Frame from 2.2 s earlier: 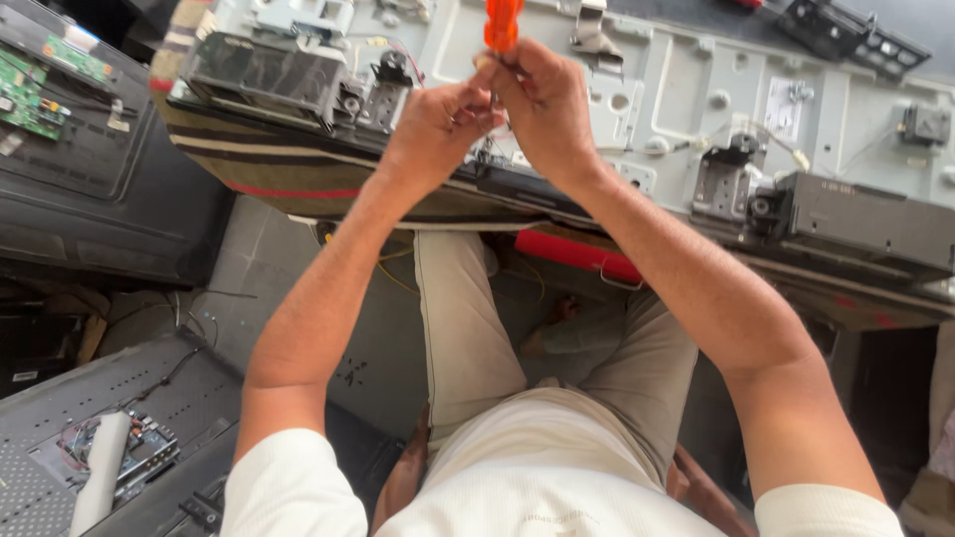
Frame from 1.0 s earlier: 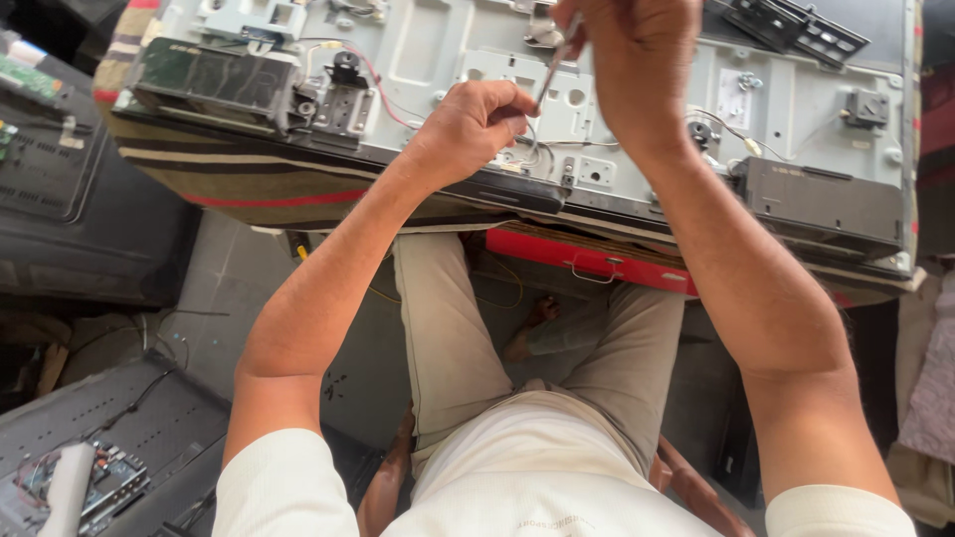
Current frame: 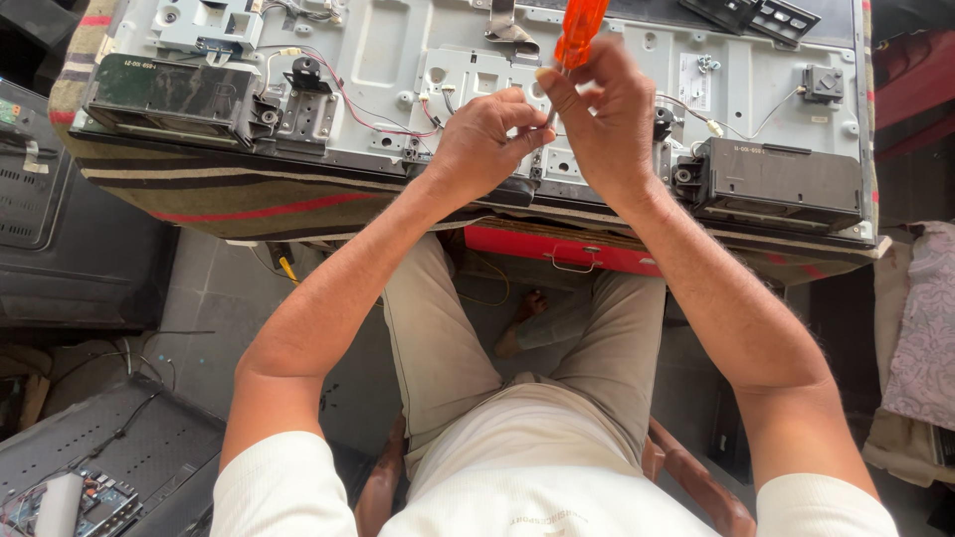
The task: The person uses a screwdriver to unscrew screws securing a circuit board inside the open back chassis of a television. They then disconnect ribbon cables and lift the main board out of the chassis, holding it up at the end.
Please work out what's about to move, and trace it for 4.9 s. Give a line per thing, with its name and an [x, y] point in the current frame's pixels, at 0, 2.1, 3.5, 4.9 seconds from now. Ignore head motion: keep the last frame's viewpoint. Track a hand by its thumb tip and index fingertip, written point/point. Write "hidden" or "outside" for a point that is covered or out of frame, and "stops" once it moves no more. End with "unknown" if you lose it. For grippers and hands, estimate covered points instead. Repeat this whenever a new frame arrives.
large orange-handled screwdriver: [567, 63] [579, 62] [574, 72] outside
left hand: [551, 134]/[545, 126] [566, 115]/[559, 118] [561, 135]/[551, 117] [698, 60]/[695, 63]
right hand: [547, 65]/[564, 50] outside [555, 85]/[560, 81] [831, 21]/[829, 19]

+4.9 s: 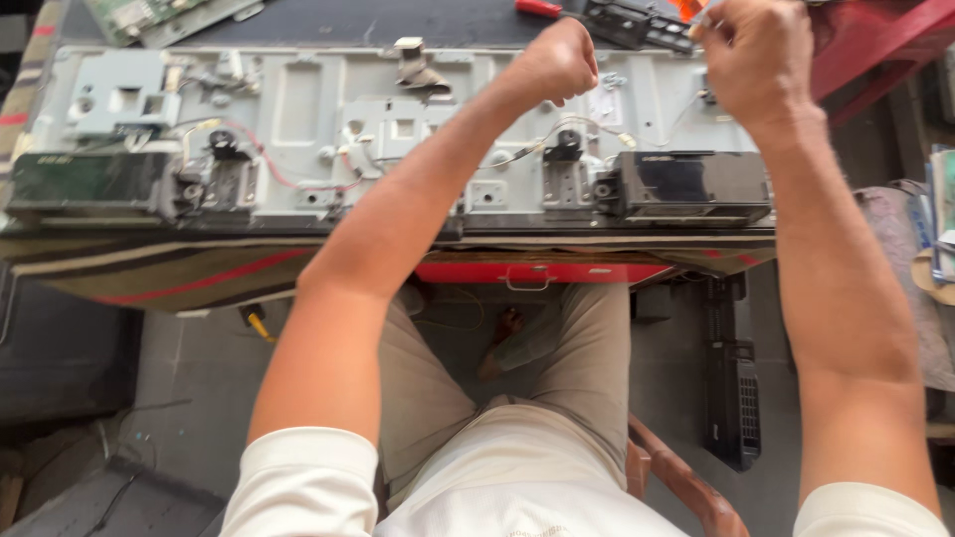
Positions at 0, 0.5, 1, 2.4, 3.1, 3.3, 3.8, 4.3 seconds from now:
large orange-handled screwdriver: [698, 18] [674, 68] [661, 87] stops
black plastic module with circuit board: [442, 228] [442, 228] [442, 228] [374, 214] [392, 115] [423, 110] [427, 89] [433, 57]
left hand: [600, 79]/[599, 83] [613, 68]/[619, 76] [428, 92]/[435, 86] [351, 239]/[333, 196] [330, 117]/[332, 88] [358, 111]/[348, 83] [358, 218]/[337, 205] [347, 212]/[329, 208]
right hand: [707, 33]/[705, 31] [681, 87]/[691, 81] [669, 104]/[678, 94] [444, 235]/[452, 208] [463, 107]/[472, 87] [486, 94]/[496, 96] [476, 85]/[479, 58] [491, 65]/[499, 34]

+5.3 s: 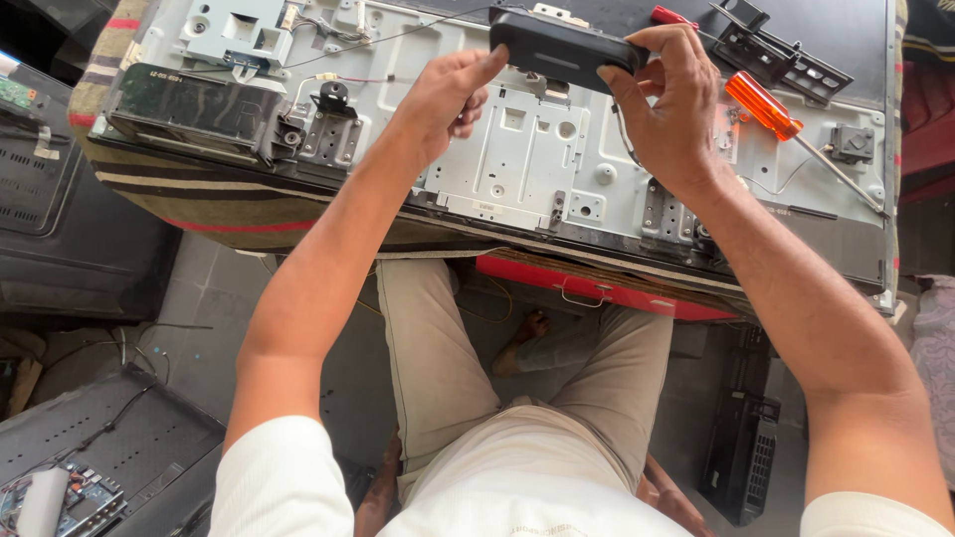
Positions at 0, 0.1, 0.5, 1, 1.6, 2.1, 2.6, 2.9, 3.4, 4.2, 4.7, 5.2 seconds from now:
small red-handled screwdriver: [683, 22] [683, 22] [683, 22] [683, 22] [683, 22] [683, 22] [683, 22] [683, 22] [683, 22] [674, 20] [556, 35] [468, 56]
black plastic module with circuit board: [564, 49] [561, 53] [563, 16] [571, 27] [567, 13] stops
small dark metal bracket: hidden hidden hidden hidden [464, 124] [540, 132] [603, 107] [629, 105] [660, 113] [710, 126] stops
small dark metal bracket: [558, 207] [558, 207] [558, 207] [558, 207] [561, 213] [563, 219] [565, 217] [681, 168] [744, 160] [725, 117] stops
left hand: [500, 49]/[501, 75] [513, 39]/[504, 57] outside/[507, 8] [525, 24]/[510, 40] [479, 96]/[490, 96] [546, 129]/[558, 114] [594, 104]/[606, 87] [637, 116]/[640, 99] [731, 125]/[728, 96] [479, 54]/[485, 57] [505, 81]/[506, 70] [466, 95]/[461, 98]
right hand: [606, 68]/[632, 47] [604, 65]/[626, 52] [610, 64]/[638, 43] [613, 114]/[631, 103] [552, 229]/[562, 207] [555, 229]/[564, 219] [558, 215]/[567, 205] [655, 175]/[667, 167] [735, 145]/[757, 145] [676, 28]/[678, 16] [555, 34]/[559, 15] [456, 74]/[470, 60]

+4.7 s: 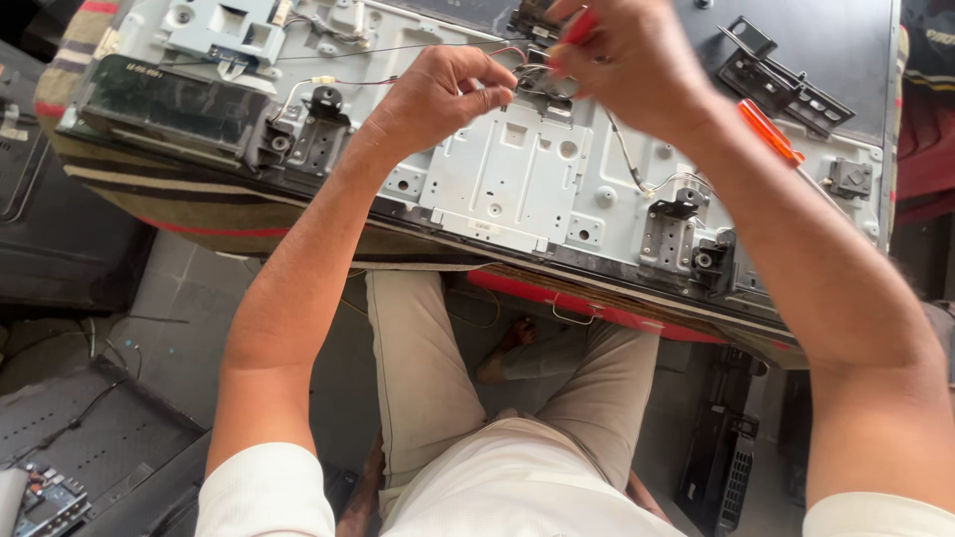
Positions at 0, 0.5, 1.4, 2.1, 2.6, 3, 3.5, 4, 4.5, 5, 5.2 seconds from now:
small red-handled screwdriver: [564, 54] [469, 69] [473, 75] [471, 98] [466, 97] [461, 95] [466, 84] [463, 87] [463, 93] [463, 99] [463, 101]
left hand: [507, 97]/[509, 85] [466, 108]/[461, 110] [466, 110]/[459, 108] [476, 115]/[475, 109] [479, 108]/[485, 105] [479, 107]/[478, 100] [477, 104]/[477, 107] [470, 109]/[466, 106] [458, 116]/[459, 106] stops
right hand: [564, 54]/[568, 34] [458, 88]/[473, 73] [458, 88]/[489, 79] [458, 76]/[489, 87] [464, 79]/[490, 80] [455, 78]/[474, 71] [458, 90]/[465, 76] [457, 87]/[464, 78] [459, 91]/[469, 71] [466, 85]/[459, 64] [466, 94]/[465, 67]

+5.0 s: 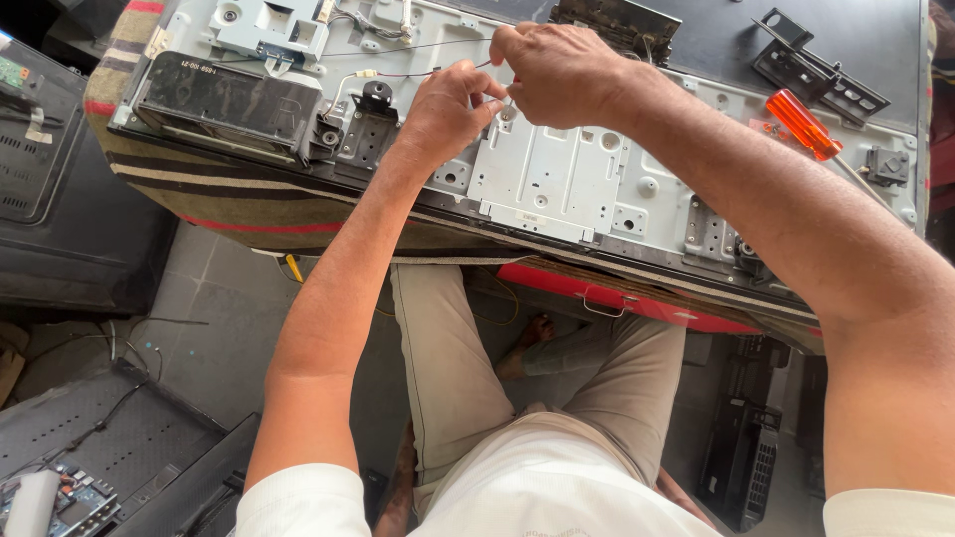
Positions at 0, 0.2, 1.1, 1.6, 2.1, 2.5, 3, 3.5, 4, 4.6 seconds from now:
small red-handled screwdriver: [509, 92] [509, 94] [510, 89] [511, 92] [512, 94] [528, 75] [518, 85] [566, 64] [591, 90] [618, 118]
left hand: [499, 110]/[499, 103] [499, 109]/[501, 100] [500, 111]/[501, 101] [499, 109]/[501, 100] [498, 109]/[502, 100] [497, 105]/[507, 100] [494, 104]/[507, 100] [506, 116]/[504, 113] [596, 132]/[595, 118] [617, 137]/[619, 128]
right hand: [512, 79]/[503, 58] [512, 87]/[510, 61] [512, 78]/[511, 64] [510, 86]/[512, 63] [526, 85]/[506, 55] [541, 70]/[522, 45] [528, 79]/[513, 54] [560, 67]/[562, 42] [620, 102]/[633, 101] [628, 102]/[636, 99]

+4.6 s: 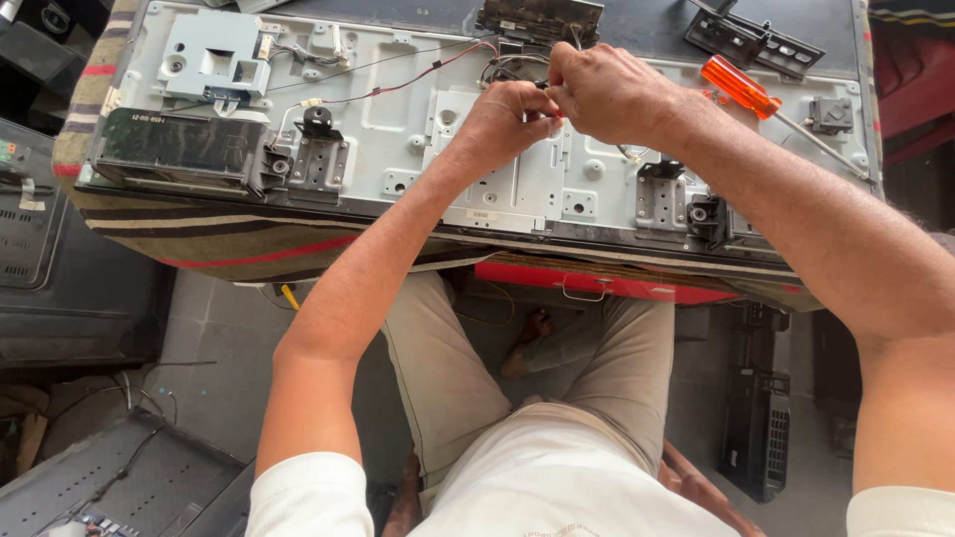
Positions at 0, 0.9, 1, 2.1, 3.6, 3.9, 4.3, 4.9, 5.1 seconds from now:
left hand: [557, 125]/[559, 117] [556, 127]/[558, 119] [554, 128]/[554, 121] [559, 126]/[555, 121] [548, 120]/[547, 115] [533, 126]/[540, 112] [511, 109]/[520, 99] [396, 140]/[410, 129] [388, 152]/[401, 136]
right hand: [558, 91]/[567, 86] [549, 98]/[562, 85] [552, 101]/[555, 82] [564, 96]/[575, 99] [556, 104]/[563, 87] [550, 105]/[547, 72] [546, 105]/[562, 88] [554, 103]/[565, 92] [557, 102]/[557, 86]

